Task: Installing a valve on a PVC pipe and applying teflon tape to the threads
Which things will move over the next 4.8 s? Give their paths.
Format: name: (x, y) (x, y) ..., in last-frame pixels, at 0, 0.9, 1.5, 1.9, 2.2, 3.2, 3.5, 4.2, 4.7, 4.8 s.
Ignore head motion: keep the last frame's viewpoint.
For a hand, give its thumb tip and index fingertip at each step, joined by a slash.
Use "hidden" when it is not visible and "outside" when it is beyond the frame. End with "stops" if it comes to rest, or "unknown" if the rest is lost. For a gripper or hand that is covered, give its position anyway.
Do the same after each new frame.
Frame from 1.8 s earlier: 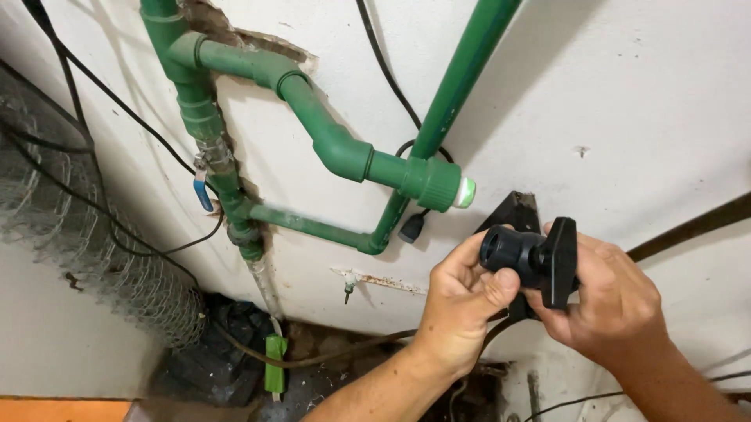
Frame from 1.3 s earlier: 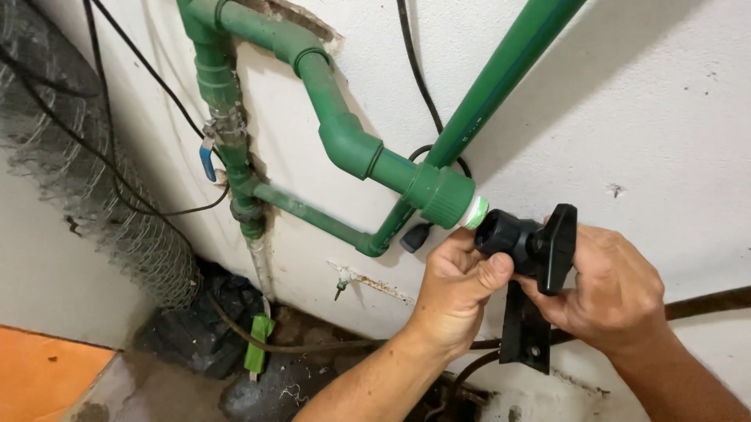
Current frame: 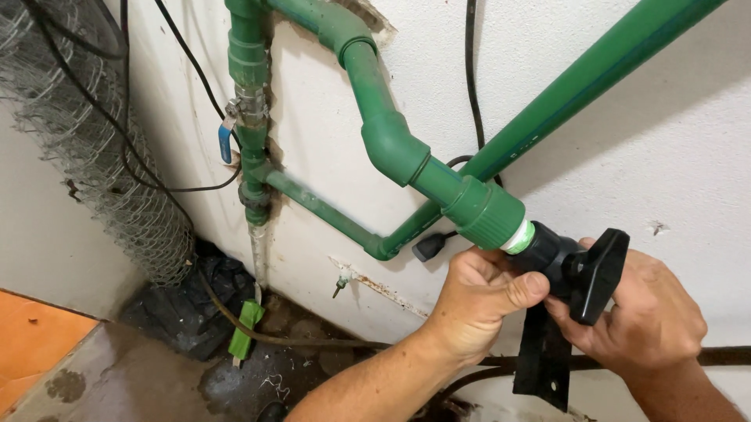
black plastic ball valve with handle: (568, 265) (576, 270) (584, 261) (582, 255) (580, 250) (568, 254) (573, 258) (570, 259) (571, 265) (570, 270)
left hand: (545, 281)/(549, 248) (543, 280)/(541, 248) (535, 274)/(535, 236) (537, 272)/(534, 236) (540, 272)/(536, 238) (544, 268)/(537, 255) (543, 271)/(537, 242) (547, 270)/(546, 261) (547, 268)/(542, 246) (540, 266)/(538, 245)
right hand: (549, 282)/(584, 242) (540, 285)/(578, 240) (545, 302)/(604, 235) (560, 296)/(613, 248) (571, 292)/(606, 237) (614, 269)/(556, 276) (550, 293)/(609, 242) (602, 282)/(564, 263) (556, 302)/(606, 243) (573, 307)/(601, 235)

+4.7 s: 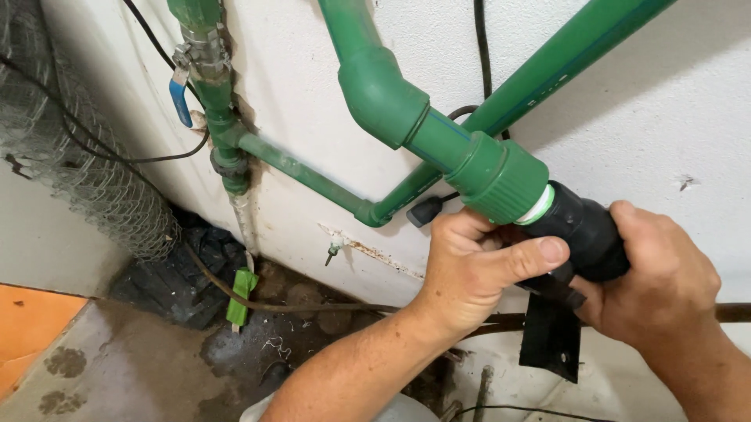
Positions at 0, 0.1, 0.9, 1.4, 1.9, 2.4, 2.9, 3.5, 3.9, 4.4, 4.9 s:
black plastic ball valve with handle: (580, 237) (579, 242) (596, 232) (585, 225) (586, 234) (579, 232) (577, 241) (581, 223) (582, 224) (577, 230) (576, 233)
left hand: (559, 249)/(552, 221) (551, 245)/(547, 219) (558, 252)/(544, 212) (560, 254)/(545, 230) (555, 248)/(539, 221) (556, 254)/(548, 243) (548, 245)/(542, 218) (549, 250)/(537, 222) (551, 250)/(542, 218) (547, 249)/(533, 228) (547, 248)/(537, 234)
right hand: (558, 272)/(616, 207) (577, 276)/(610, 198) (543, 272)/(636, 187) (605, 270)/(594, 221) (562, 287)/(625, 205) (610, 245)/(572, 249) (565, 254)/(615, 245) (637, 238)/(542, 250) (540, 255)/(612, 207) (625, 245)/(566, 276) (547, 272)/(614, 207)

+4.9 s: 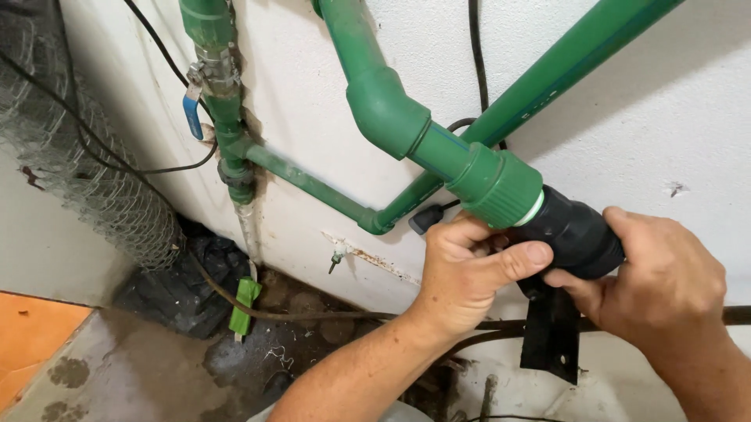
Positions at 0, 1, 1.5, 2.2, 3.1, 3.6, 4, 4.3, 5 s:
black plastic ball valve with handle: (574, 237) (580, 228) (567, 230) (565, 230) (561, 237) (574, 225) (573, 223) (574, 223) (561, 227)
left hand: (546, 250)/(537, 237) (545, 253)/(539, 228) (544, 248)/(534, 227) (535, 251)/(528, 240) (532, 245)/(533, 234) (536, 247)/(535, 237) (542, 247)/(537, 228) (542, 248)/(537, 226) (525, 246)/(516, 239)
right hand: (548, 275)/(611, 212) (545, 274)/(622, 185) (632, 227)/(543, 268) (592, 258)/(587, 224) (567, 255)/(593, 207) (586, 244)/(576, 257) (567, 278)/(620, 214) (546, 271)/(615, 217) (613, 220)/(531, 252)

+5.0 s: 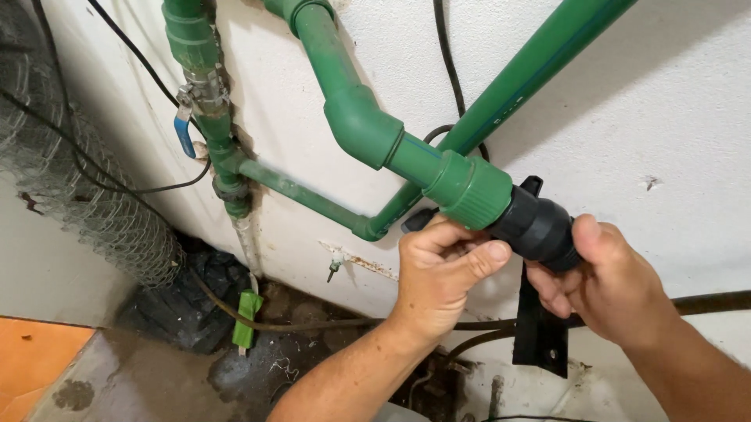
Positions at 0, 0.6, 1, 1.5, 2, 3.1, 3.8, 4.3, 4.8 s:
left hand: (504, 248)/(496, 242) (480, 241)/(481, 235) (479, 242)/(481, 239) (495, 257)/(502, 257) (488, 280)/(485, 248) (515, 238)/(479, 142) (513, 234)/(477, 140) (519, 231)/(476, 143) (520, 234)/(476, 143)
right hand: (586, 218)/(513, 253) (537, 268)/(567, 216) (573, 226)/(541, 275) (523, 262)/(565, 220) (540, 253)/(561, 215) (510, 263)/(544, 191) (521, 246)/(528, 198) (525, 237)/(521, 203) (527, 232)/(517, 203)

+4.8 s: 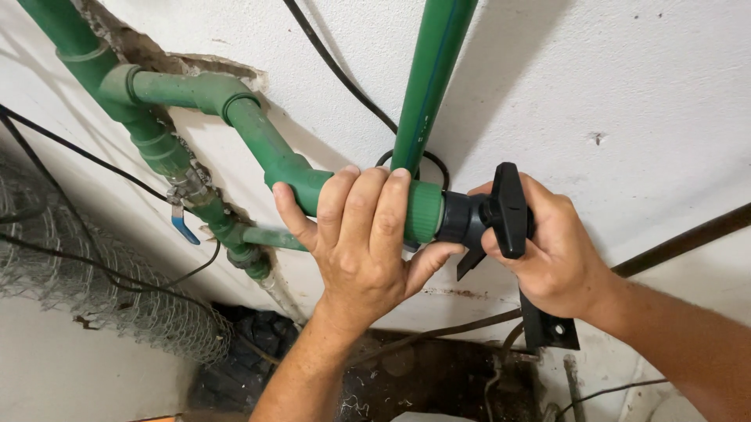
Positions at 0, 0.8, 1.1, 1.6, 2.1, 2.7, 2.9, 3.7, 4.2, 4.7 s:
left hand: (460, 248)/(402, 177) (464, 246)/(402, 176) (462, 245)/(403, 176) (461, 244)/(402, 175) (465, 244)/(402, 174) (465, 244)/(401, 176) (461, 244)/(401, 176) (430, 230)/(399, 175) (388, 195)/(403, 181) (383, 196)/(403, 182)
right hand: (484, 234)/(474, 207) (484, 225)/(475, 211) (486, 226)/(474, 212) (486, 233)/(482, 188) (483, 256)/(515, 181) (496, 226)/(493, 178) (498, 220)/(489, 182) (500, 220)/(490, 183) (499, 221)/(488, 189) (503, 199)/(478, 205)

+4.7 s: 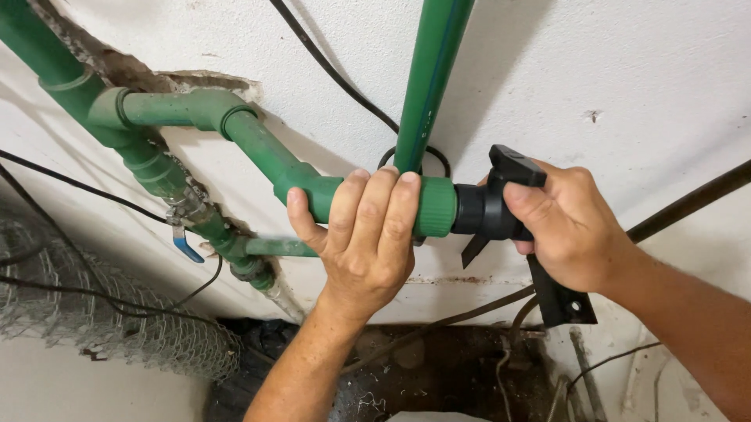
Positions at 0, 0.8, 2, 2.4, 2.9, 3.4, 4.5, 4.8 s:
black plastic ball valve with handle: (495, 205) (490, 202) (500, 203) (496, 212) (482, 220) (487, 237) (497, 217) (505, 213)
left hand: (394, 196)/(412, 180) (395, 193)/(409, 176) (399, 195)/(412, 171) (395, 197)/(412, 175) (393, 201)/(408, 179) (440, 274)/(414, 193) (427, 244)/(413, 187) (460, 271)/(416, 178)
right hand: (510, 185)/(483, 194) (469, 232)/(498, 181) (514, 218)/(492, 174) (522, 193)/(483, 190) (504, 224)/(482, 221) (482, 218)/(476, 230) (470, 240)/(473, 175) (475, 254)/(472, 186)

